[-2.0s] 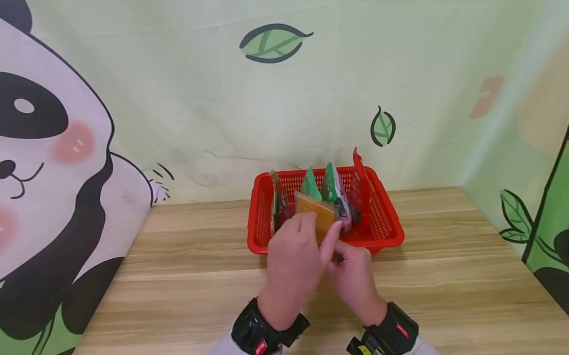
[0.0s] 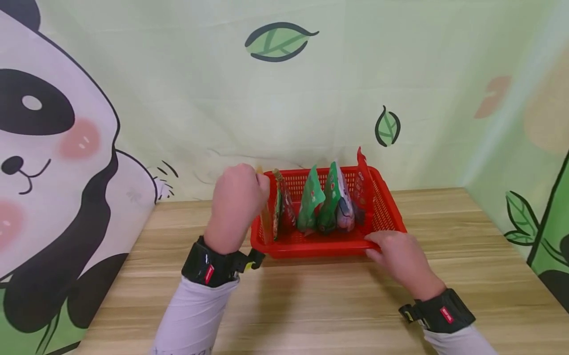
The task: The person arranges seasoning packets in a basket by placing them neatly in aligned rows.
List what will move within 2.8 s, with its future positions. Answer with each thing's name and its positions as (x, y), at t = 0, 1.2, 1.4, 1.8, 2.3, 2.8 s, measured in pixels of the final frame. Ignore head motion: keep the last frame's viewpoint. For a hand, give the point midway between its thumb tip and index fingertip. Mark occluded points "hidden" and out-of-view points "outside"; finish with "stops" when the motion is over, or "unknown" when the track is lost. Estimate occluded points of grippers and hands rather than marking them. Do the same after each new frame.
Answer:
left hand: (257, 187) (265, 190) (266, 191) (270, 196) (269, 201) unknown

